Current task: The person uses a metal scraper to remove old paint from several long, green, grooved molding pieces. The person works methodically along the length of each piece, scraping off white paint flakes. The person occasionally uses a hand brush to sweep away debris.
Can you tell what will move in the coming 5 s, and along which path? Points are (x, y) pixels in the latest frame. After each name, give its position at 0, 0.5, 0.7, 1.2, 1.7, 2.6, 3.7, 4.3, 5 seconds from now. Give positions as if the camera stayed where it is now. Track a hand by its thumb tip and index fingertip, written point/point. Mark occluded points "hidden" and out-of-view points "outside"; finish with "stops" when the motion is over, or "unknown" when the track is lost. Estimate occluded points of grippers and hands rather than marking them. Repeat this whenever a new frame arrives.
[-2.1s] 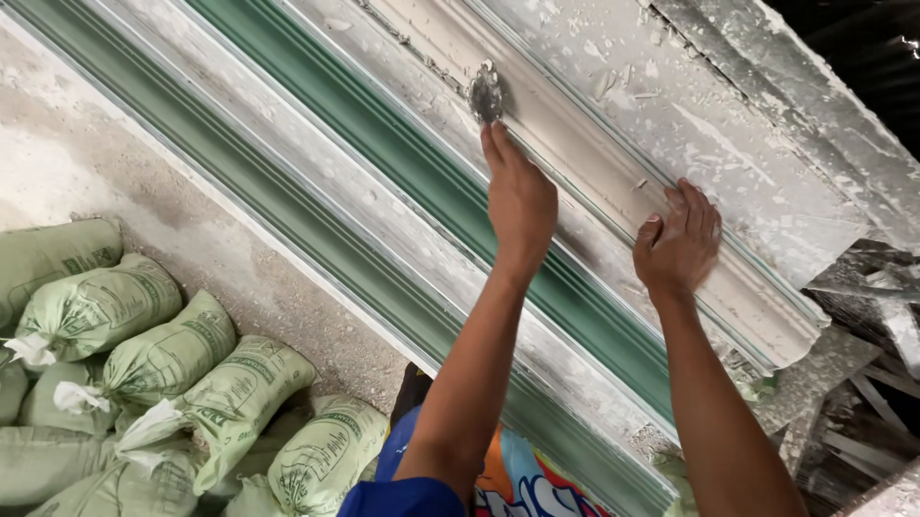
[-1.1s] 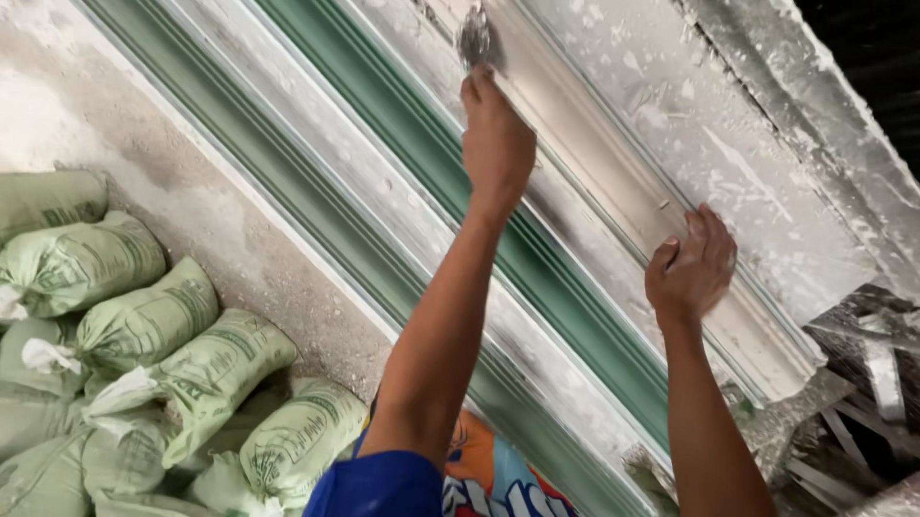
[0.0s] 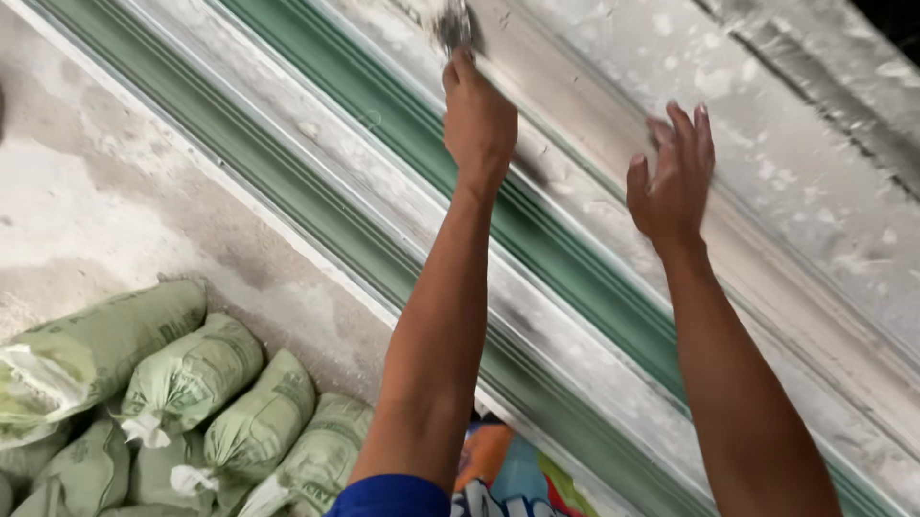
metal scraper: (457, 34) outside outside outside outside outside outside outside outside
left hand: (480, 100)/(465, 49) (436, 61)/(421, 0) (417, 42)/outside outside outside outside outside outside outside
right hand: (642, 154)/(651, 121) (627, 152)/(646, 122) (628, 150)/(645, 123) (622, 148)/(643, 124) (616, 148)/(635, 125) (627, 157)/(644, 129) outside outside outside

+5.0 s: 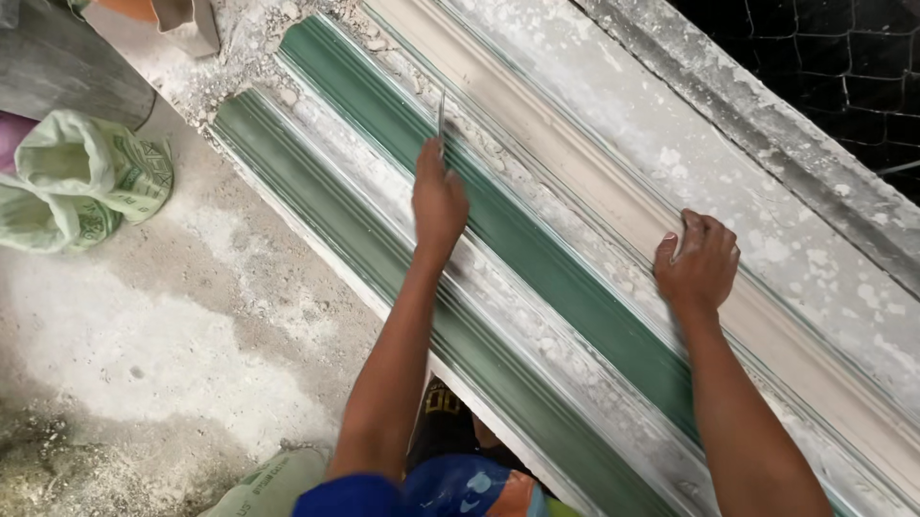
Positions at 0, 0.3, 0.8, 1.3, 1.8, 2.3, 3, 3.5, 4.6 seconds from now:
metal scraper: (440, 126) (435, 76) (346, 1) (429, 101) (518, 161) (502, 135) (702, 303) outside outside
left hand: (451, 174)/(436, 139) (444, 121)/(432, 92) (370, 45)/(352, 16) (391, 122)/(413, 118) (483, 172)/(502, 169) (458, 137)/(482, 139) (657, 295)/(684, 301) outside outside
right hand: (670, 240)/(686, 216) (681, 232)/(696, 208) (680, 229)/(690, 206) (677, 223)/(706, 205) (553, 378)/(586, 374) (571, 339)/(616, 346) outside outside outside

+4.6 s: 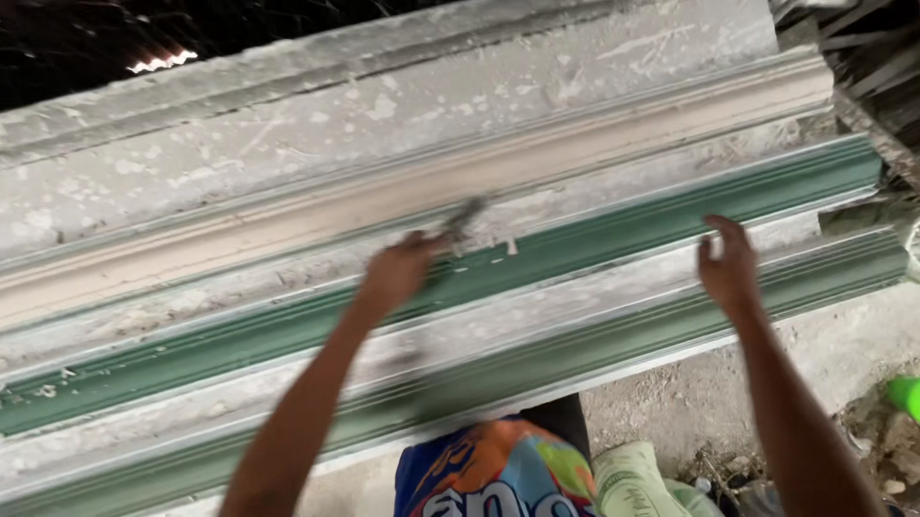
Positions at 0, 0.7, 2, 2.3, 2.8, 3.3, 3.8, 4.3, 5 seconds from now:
metal scraper: (454, 225) (608, 195) (797, 134) (676, 222) (626, 301) (637, 252) (539, 348) (323, 506) outside
left hand: (419, 263)/(445, 241) (595, 225)/(594, 188) (758, 166)/(798, 136) (668, 266)/(671, 241) (634, 345)/(626, 326) (646, 292)/(636, 275) (565, 387)/(540, 371) outside outside
right hand: (711, 238)/(707, 218) (843, 139)/(856, 114) (848, 144)/(867, 111) (827, 131)/(833, 112) (851, 80)/(808, 69) (864, 72)/(819, 74) (839, 60)/(828, 70) (517, 322)/(514, 298) (103, 460)/(105, 457)

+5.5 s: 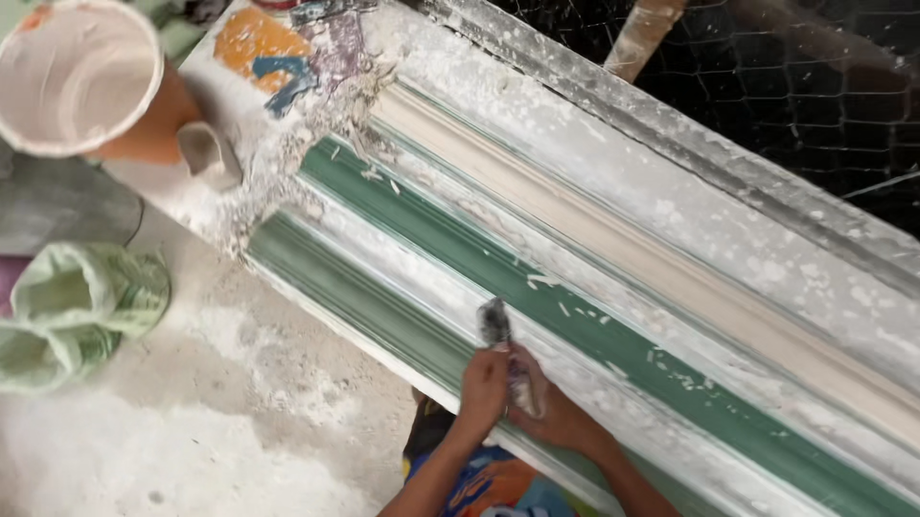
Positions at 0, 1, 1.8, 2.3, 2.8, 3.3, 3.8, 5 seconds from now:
metal scraper: (502, 342) (491, 115) (461, 62) (432, 87) (421, 68) (457, 107) (531, 158) (702, 255)
left hand: (501, 356)/(507, 372) (468, 110)/(475, 97) (445, 49)/(431, 45) (402, 79)/(424, 85) (397, 49)/(439, 83) (426, 88)/(447, 101) (520, 149)/(523, 148) (692, 257)/(694, 245)
right hand: (501, 405)/(515, 340) (499, 132)/(498, 122) (458, 84)/(476, 73) (620, 285)/(652, 283) (620, 290)/(649, 279) (622, 283)/(649, 276) (620, 299)/(653, 288) (863, 439)/(899, 431)

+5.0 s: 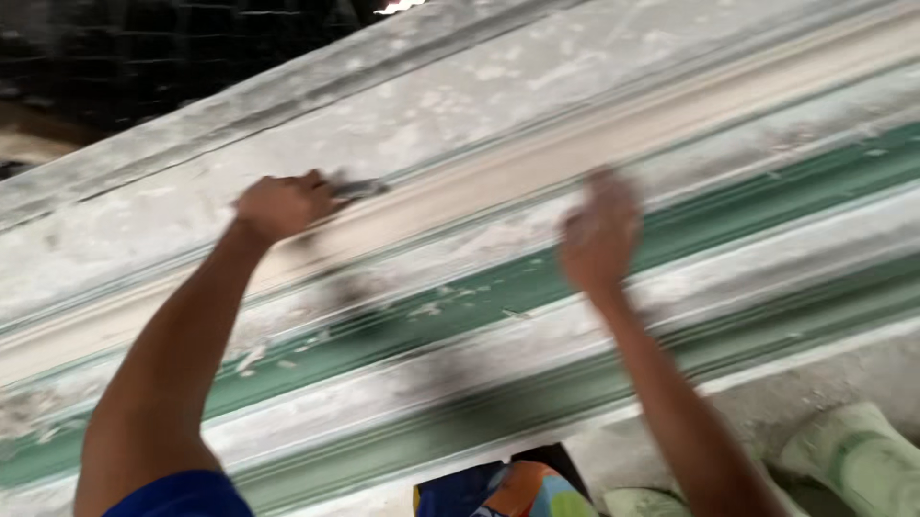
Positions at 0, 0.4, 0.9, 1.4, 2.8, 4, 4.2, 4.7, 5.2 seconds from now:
metal scraper: (345, 191) (622, 60) (474, 133) (466, 156) (463, 139) (681, 50) (691, 49) outside outside
left hand: (332, 208)/(332, 189) (641, 63)/(603, 56) (469, 142)/(462, 133) (452, 157)/(451, 152) (424, 121)/(447, 127) (692, 65)/(650, 54) (692, 55)/(660, 48) outside outside
right hand: (581, 209)/(594, 175) (657, 187)/(672, 147) (654, 198)/(660, 145) (656, 200)/(657, 148) (650, 202)/(658, 147) outside outside outside outside

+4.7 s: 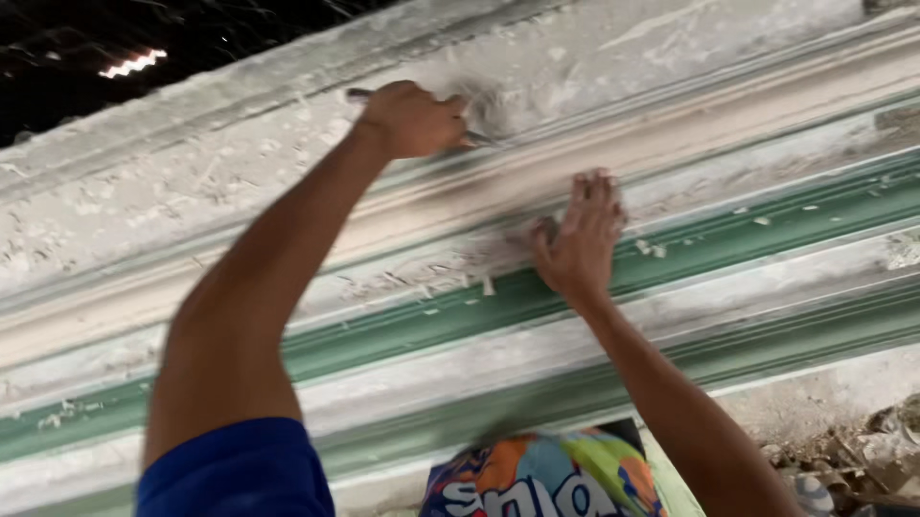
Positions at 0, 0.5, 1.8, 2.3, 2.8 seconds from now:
metal scraper: (463, 136) (461, 142) (597, 104) (742, 51) (774, 36)
left hand: (465, 145)/(442, 134) (438, 148)/(446, 140) (572, 114)/(594, 93) (716, 49)/(718, 47) (766, 38)/(763, 45)
right hand: (540, 229)/(580, 177) (816, 146)/(850, 102) (817, 147)/(826, 109) (800, 154)/(825, 110) (784, 163)/(809, 115)

